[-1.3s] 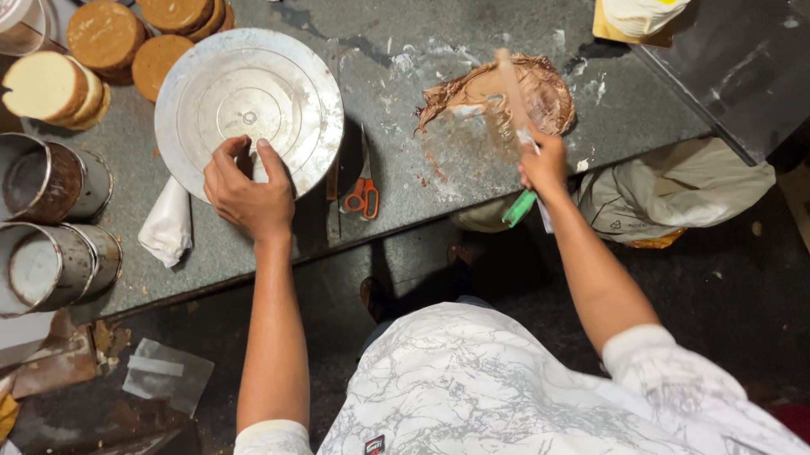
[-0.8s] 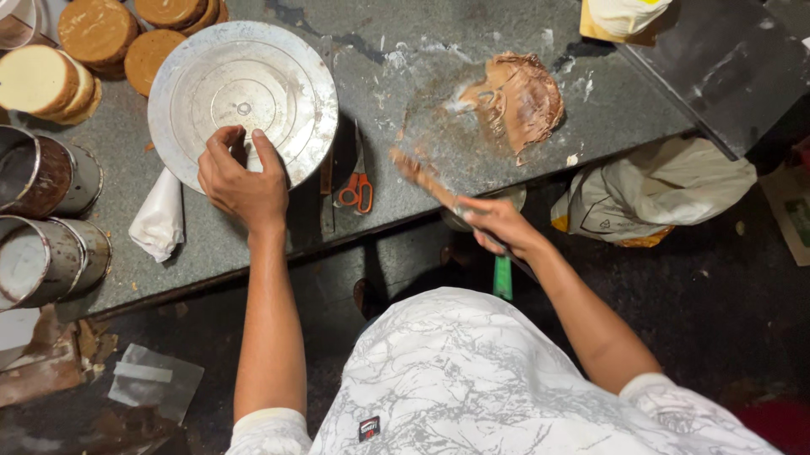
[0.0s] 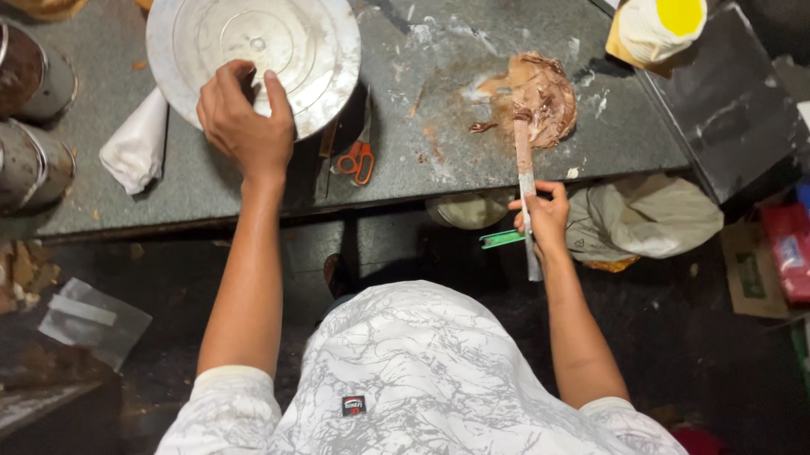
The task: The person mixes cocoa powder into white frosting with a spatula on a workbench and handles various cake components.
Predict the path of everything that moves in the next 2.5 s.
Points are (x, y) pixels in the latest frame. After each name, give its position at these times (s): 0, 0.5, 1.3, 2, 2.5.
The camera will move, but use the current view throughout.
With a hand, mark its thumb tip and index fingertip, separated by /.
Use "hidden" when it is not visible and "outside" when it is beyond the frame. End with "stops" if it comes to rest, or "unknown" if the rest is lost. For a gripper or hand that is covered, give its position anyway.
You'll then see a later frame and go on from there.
long metal spatula with green handle piece: (526, 192) (432, 164) (489, 169) (521, 150) (590, 155)
left hand: (267, 78)/(251, 69) (262, 81)/(244, 76) (258, 89)/(241, 79) (248, 86)/(233, 77) (248, 86)/(237, 73)
right hand: (527, 192)/(534, 185) (447, 198)/(447, 171) (491, 185)/(499, 159) (515, 167)/(518, 152) (582, 171)/(594, 149)

